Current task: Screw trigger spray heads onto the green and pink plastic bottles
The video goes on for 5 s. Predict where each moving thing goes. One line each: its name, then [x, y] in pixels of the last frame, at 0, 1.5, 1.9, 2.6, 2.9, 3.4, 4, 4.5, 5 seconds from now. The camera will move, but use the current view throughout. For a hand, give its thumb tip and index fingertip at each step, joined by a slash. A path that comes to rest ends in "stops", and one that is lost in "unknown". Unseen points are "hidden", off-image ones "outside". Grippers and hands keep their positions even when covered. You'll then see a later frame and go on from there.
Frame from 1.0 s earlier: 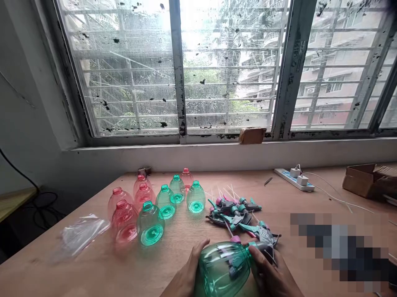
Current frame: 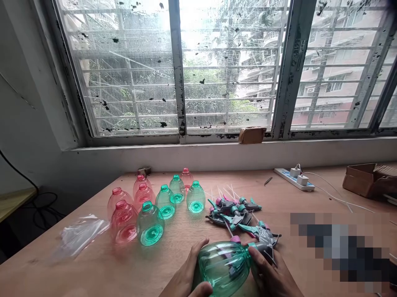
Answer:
left hand: [208, 292]/[206, 241] [212, 296]/[204, 238] [214, 287]/[206, 241] outside/[206, 240] outside/[206, 241] [209, 290]/[207, 242] [211, 296]/[205, 238] outside/[206, 239] [207, 290]/[206, 239]
right hand: [250, 244]/[251, 252] [250, 246]/[255, 258] [250, 245]/[251, 253] [251, 244]/[253, 256] [251, 244]/[254, 260] [250, 245]/[252, 258] [251, 244]/[253, 257] [250, 246]/[251, 257] [250, 247]/[258, 267]

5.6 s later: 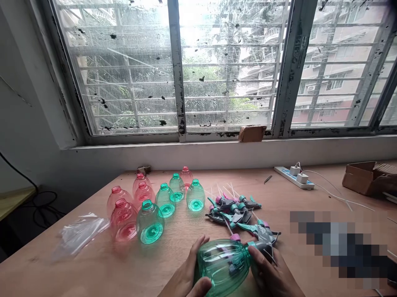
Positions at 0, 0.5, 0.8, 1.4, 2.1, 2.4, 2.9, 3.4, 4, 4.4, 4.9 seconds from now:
left hand: [205, 282]/[203, 236] [209, 295]/[204, 237] [215, 296]/[205, 239] outside/[206, 240] outside/[206, 240] [207, 290]/[207, 239] outside/[208, 240] outside/[204, 237] outside/[206, 238] outside/[203, 235] outside/[205, 235]
right hand: [250, 246]/[255, 259] [249, 245]/[253, 257] [249, 245]/[253, 255] [250, 243]/[249, 251] [251, 243]/[250, 248] [251, 243]/[248, 248] [250, 243]/[252, 254] [250, 243]/[253, 258] [250, 244]/[253, 256] [251, 243]/[254, 257] [251, 244]/[253, 259]

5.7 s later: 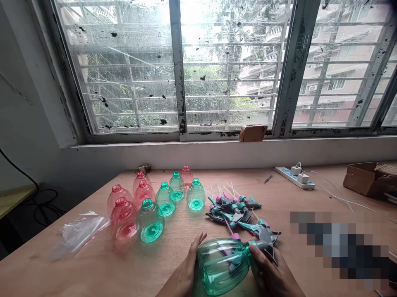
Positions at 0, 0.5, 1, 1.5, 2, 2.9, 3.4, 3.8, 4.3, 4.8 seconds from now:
left hand: outside/[201, 234] outside/[204, 235] outside/[205, 235] [213, 293]/[205, 235] [207, 276]/[206, 236] outside/[207, 239] outside/[206, 240] [208, 288]/[202, 236] outside/[201, 236] outside/[200, 238]
right hand: [251, 243]/[252, 256] [251, 243]/[255, 258] [250, 244]/[250, 249] [249, 243]/[251, 253] [252, 244]/[246, 247] [252, 244]/[258, 270] [250, 243]/[258, 270] stops

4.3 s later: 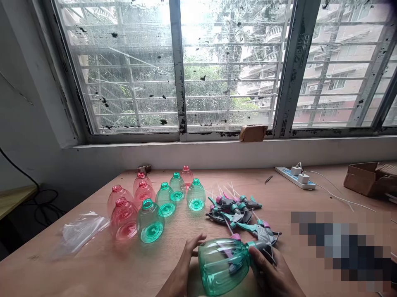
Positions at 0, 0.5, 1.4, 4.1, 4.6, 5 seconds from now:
green plastic bottle: [224, 265] [223, 266] [217, 260] [267, 186] [268, 185] [269, 183]
gray and teal trigger spray head: [264, 244] [264, 246] [262, 247] [272, 169] [270, 166] [270, 163]
left hand: outside/[201, 236] outside/[200, 238] [197, 263]/[207, 237] unknown
right hand: [250, 245]/[257, 265] [251, 249]/[257, 268] [253, 249]/[247, 251] [269, 174]/[274, 172] [267, 177]/[269, 172] unknown

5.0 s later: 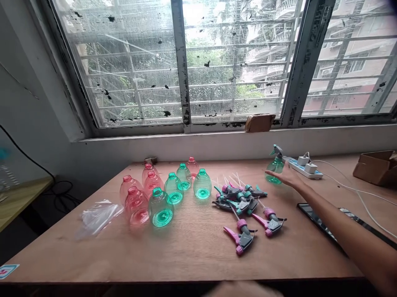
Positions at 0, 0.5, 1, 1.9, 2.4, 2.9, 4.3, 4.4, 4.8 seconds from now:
green plastic bottle: [160, 209] [161, 206] [189, 220] [217, 244] [230, 243] stops
gray and teal trigger spray head: [245, 207] [243, 207] [279, 185] [270, 225] [269, 230] stops

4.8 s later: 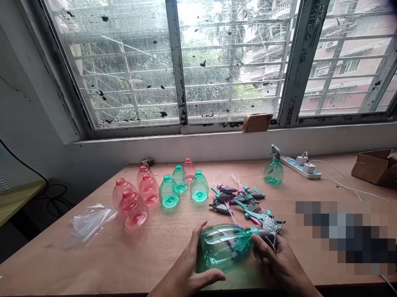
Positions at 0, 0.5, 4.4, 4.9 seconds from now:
left hand: [222, 275]/[208, 222] [215, 264]/[212, 226] [209, 259]/[208, 223] [207, 257]/[208, 223]

